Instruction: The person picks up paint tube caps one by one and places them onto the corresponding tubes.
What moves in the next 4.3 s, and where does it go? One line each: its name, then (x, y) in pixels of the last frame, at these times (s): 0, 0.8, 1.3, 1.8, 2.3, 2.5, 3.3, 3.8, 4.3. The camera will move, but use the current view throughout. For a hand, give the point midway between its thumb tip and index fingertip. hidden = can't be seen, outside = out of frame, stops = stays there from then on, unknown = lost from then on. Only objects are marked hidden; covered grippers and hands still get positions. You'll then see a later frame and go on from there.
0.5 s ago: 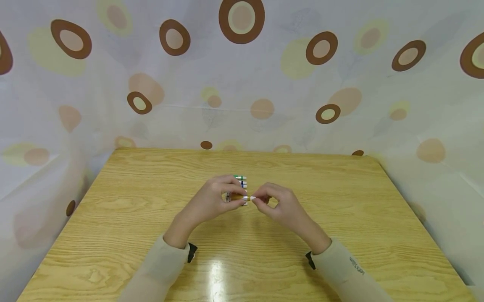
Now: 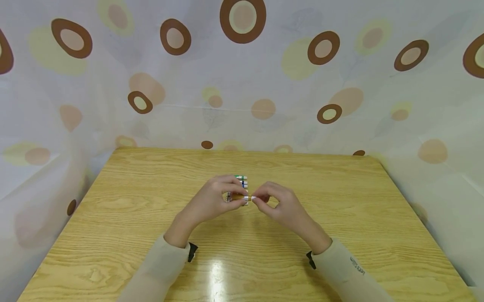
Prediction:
small paint tube with yellow band: (246, 198) (247, 198) (246, 198) (246, 197) (246, 196) (244, 197) (240, 205) stops
small white tube cap: (253, 198) (255, 198) (255, 198) (254, 196) (253, 196) (252, 197) (248, 205) stops
left hand: (252, 199) (253, 199) (253, 199) (253, 197) (252, 197) (250, 197) (247, 204) (248, 207) (247, 208)
right hand: (257, 198) (259, 198) (259, 198) (258, 196) (258, 197) (259, 197) (271, 187) (276, 185) (277, 185)

